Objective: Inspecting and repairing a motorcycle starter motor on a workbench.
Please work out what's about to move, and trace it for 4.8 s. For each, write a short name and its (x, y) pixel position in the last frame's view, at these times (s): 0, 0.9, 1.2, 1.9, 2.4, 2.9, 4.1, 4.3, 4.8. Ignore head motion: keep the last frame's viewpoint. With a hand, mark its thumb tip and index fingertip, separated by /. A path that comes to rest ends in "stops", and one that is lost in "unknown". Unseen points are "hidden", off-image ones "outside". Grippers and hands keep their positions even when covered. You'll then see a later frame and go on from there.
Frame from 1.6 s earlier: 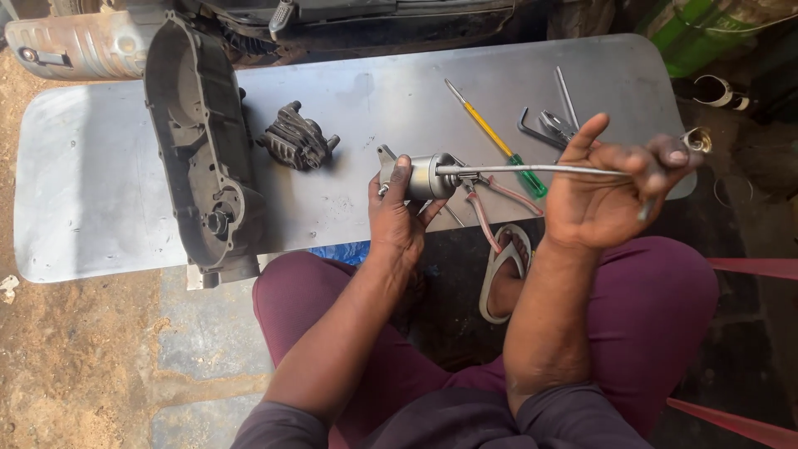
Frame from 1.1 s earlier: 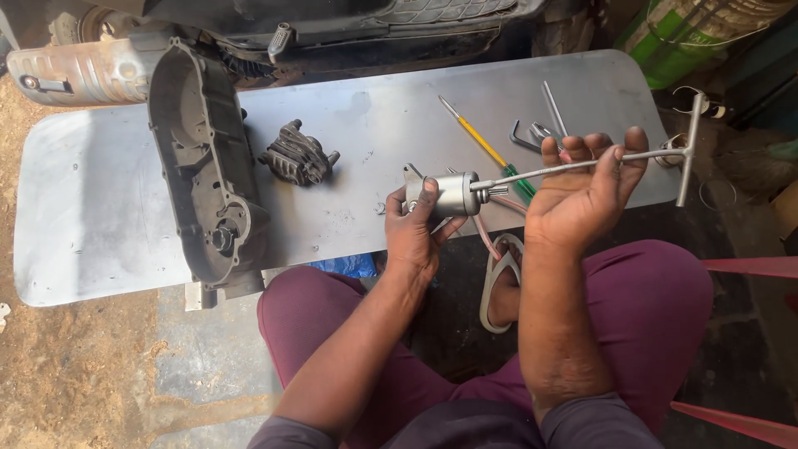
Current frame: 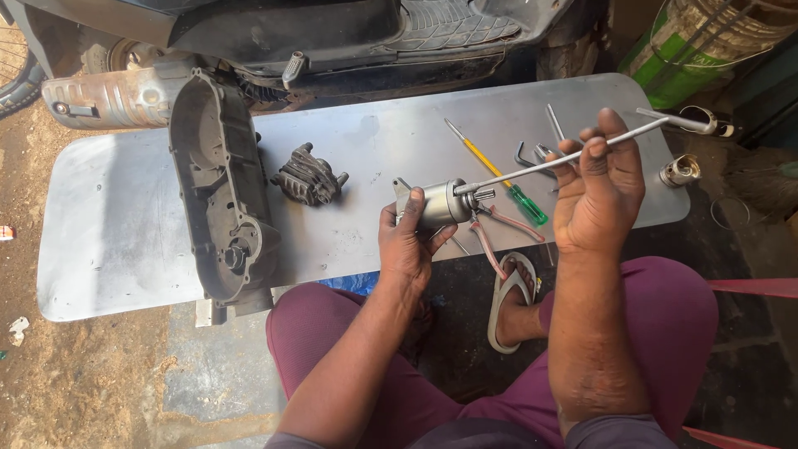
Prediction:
silver cylindrical starter motor: (436, 205) (431, 203) (430, 204) (428, 203) (428, 202) (425, 206) (425, 203) (431, 209) (448, 222)
long T-handle socket wrench: (567, 157) (560, 151) (558, 155) (556, 150) (617, 170) (583, 190) (560, 230) (550, 244) (587, 253)
left hand: (415, 192)/(414, 197) (410, 190)/(409, 197) (409, 190)/(408, 196) (403, 188)/(409, 197) (390, 184)/(411, 193) (387, 186)/(410, 193) (390, 178)/(402, 187) (400, 175)/(410, 187) (427, 187)/(437, 201)
right hand: (593, 145)/(607, 116) (589, 140)/(612, 108) (582, 141)/(598, 126) (584, 144)/(611, 108) (647, 163)/(739, 125) (600, 185)/(644, 166) (667, 235)/(649, 225) (659, 277)/(631, 302) (682, 219)/(666, 218)

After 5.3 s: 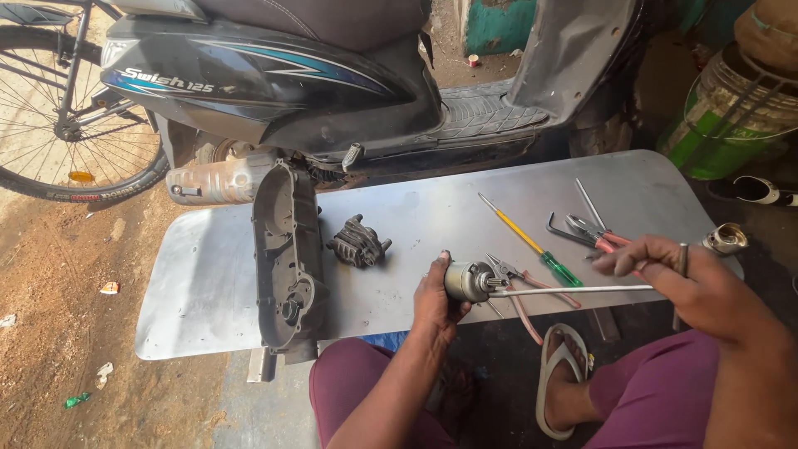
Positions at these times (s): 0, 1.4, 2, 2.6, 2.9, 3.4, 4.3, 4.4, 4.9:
silver cylindrical starter motor: (468, 281) (459, 293) (458, 295) (458, 295) (467, 300) (486, 301) (509, 328) stops
long T-handle socket wrench: (589, 289) (573, 273) (568, 270) (578, 271) (519, 311) (545, 312) (566, 346) (565, 341) (567, 351)
left hand: (442, 252)/(456, 266) (430, 272)/(448, 287) (428, 272)/(446, 287) (425, 273)/(443, 286) (447, 283)/(444, 289) (472, 301)/(454, 287) (482, 329)/(482, 299) (482, 330)/(481, 303) (484, 350)/(486, 303)
right hand: (642, 266)/(622, 274) (571, 268)/(600, 254) (577, 267)/(589, 250) (601, 271)/(614, 245) (482, 345)/(495, 285) (502, 338)/(514, 287) (509, 367)/(521, 314) (511, 364)/(523, 312) (508, 372)/(521, 320)

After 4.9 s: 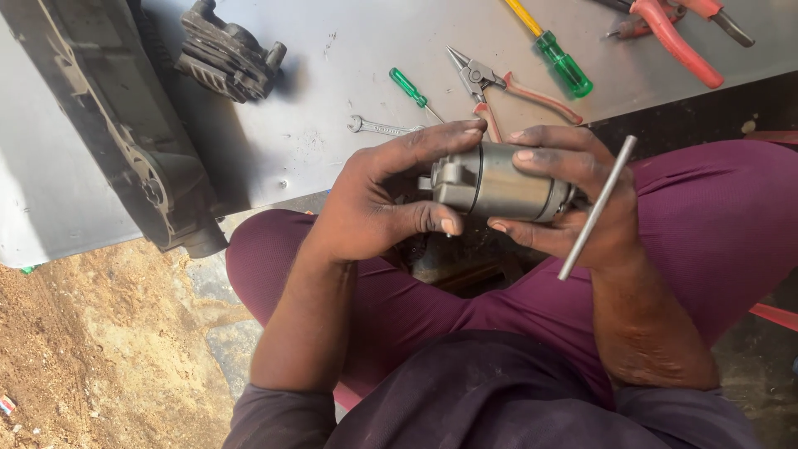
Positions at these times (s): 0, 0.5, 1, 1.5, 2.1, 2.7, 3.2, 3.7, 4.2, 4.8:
silver cylindrical starter motor: (504, 181) (515, 216) (512, 218) (495, 203) (480, 197) (477, 214) (482, 204) (485, 163) (467, 136) (481, 147)
long T-handle socket wrench: (591, 212) (612, 259) (619, 256) (599, 227) (632, 234) (598, 269) (578, 275) (546, 225) (538, 212) (579, 204)
long thin steel bolt: hidden hidden hidden hidden hidden hidden hidden hidden (491, 161) (537, 153)
left hand: (455, 226)/(464, 137) (451, 264)/(474, 183) (446, 259)/(475, 192) (495, 250)/(509, 161) (477, 251)/(481, 170) (472, 262)/(479, 193) (441, 281)/(446, 128) (499, 196)/(491, 125) (480, 150)/(469, 107) (488, 155)/(481, 114)
right hand: (491, 231)/(523, 163) (500, 239)/(531, 231) (499, 245)/(530, 234) (487, 238)/(529, 175) (519, 246)/(539, 174) (512, 257)/(539, 209) (497, 251)/(530, 191) (478, 217)/(509, 135) (492, 171)/(510, 153) (566, 145)/(589, 127)

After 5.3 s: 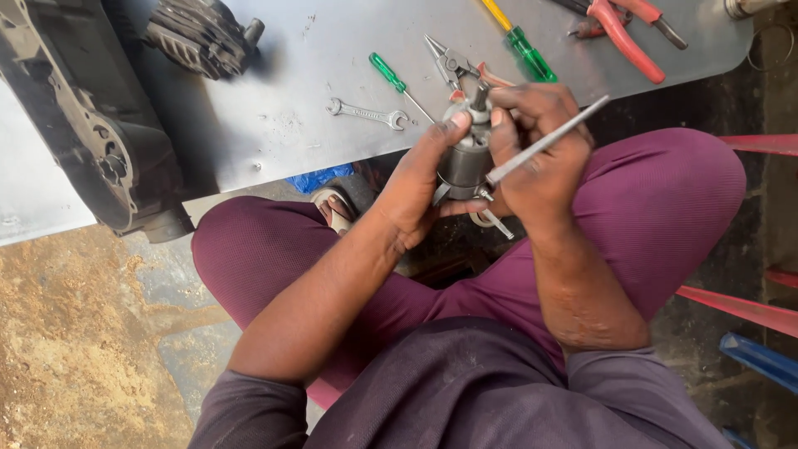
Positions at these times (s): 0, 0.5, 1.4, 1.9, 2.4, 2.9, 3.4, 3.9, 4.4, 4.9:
silver cylindrical starter motor: (469, 152) (367, 120) (314, 82) (301, 76) (263, 73) (297, 26) (311, 28) (262, 23) (300, 19) (297, 19)
long T-handle socket wrench: (536, 150) (446, 206) (344, 162) stops
long thin steel bolt: hidden hidden hidden hidden hidden (401, 132) (434, 122) outside (365, 120) (360, 139)
left hand: (461, 116)/(479, 121) (325, 96)/(354, 78) (283, 95)/(303, 82) (263, 57)/(305, 62) (204, 66)/(255, 48) (250, 7)/outside (257, 8)/outside (219, 7)/outside outside (255, 0)/outside
right hand: (500, 113)/(503, 98) (447, 229)/(439, 228) (408, 224)/(411, 214) (403, 241)/(419, 226) (391, 207)/(396, 198) (412, 145)/(395, 133) (455, 127)/(440, 121) outside (382, 130)/(358, 106) (378, 160)/(357, 125)

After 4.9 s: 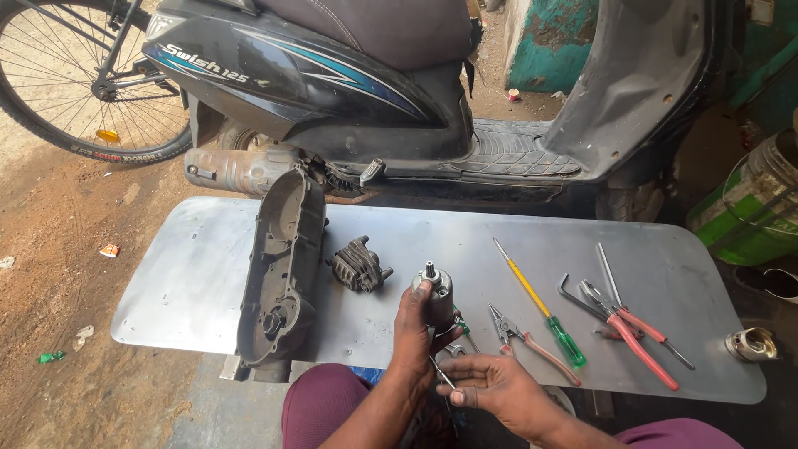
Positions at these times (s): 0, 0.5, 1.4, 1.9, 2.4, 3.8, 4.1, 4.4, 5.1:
silver cylindrical starter motor: (434, 297) (431, 285) (473, 331) (470, 337) (460, 336) stops
long thin steel bolt: (444, 377) (483, 330) (496, 323) (485, 329) (472, 332) stops
left hand: (422, 285)/(433, 284) (418, 279)/(426, 266) (469, 329)/(467, 314) (468, 331)/(469, 320) (450, 318)/(465, 321) (446, 314)/(459, 321) (444, 314)/(459, 328) (444, 316)/(454, 319) (446, 316)/(459, 325)
right hand: (455, 396)/(443, 366) (493, 376)/(489, 351) (507, 318)/(515, 308) (493, 324)/(497, 310) (480, 332)/(479, 317) (476, 339)/(470, 323) (474, 336)/(469, 324) (471, 334)/(472, 322) (476, 331)/(475, 320)

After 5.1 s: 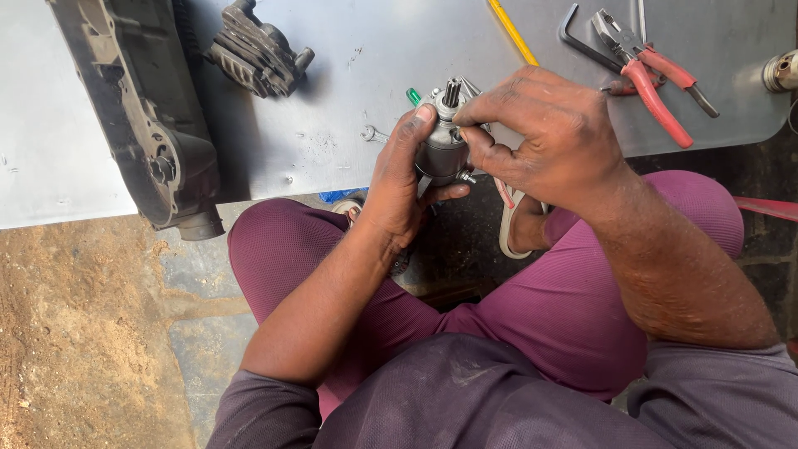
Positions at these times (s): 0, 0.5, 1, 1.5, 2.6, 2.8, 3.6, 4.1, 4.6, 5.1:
long thin steel bolt: (456, 132) (456, 132) (456, 143) (458, 139) (461, 153) (462, 154) (468, 158) (469, 155) hidden hidden
left hand: (419, 111)/(443, 111) (418, 111)/(454, 124) (419, 114)/(442, 117) (417, 115)/(434, 107) (428, 123)/(443, 111) (427, 126)/(441, 110) (431, 128)/(450, 113) (433, 127)/(453, 118) (433, 125)/(451, 116) (437, 125)/(445, 116)
right hand: (466, 128)/(465, 114) (466, 128)/(464, 119) (468, 143)/(457, 130) (446, 145)/(473, 128) (459, 162)/(470, 138) (442, 174)/(474, 141) (468, 181)/(480, 152) (465, 175)/(495, 141) (456, 167)/(496, 137) (458, 160)/(477, 138)

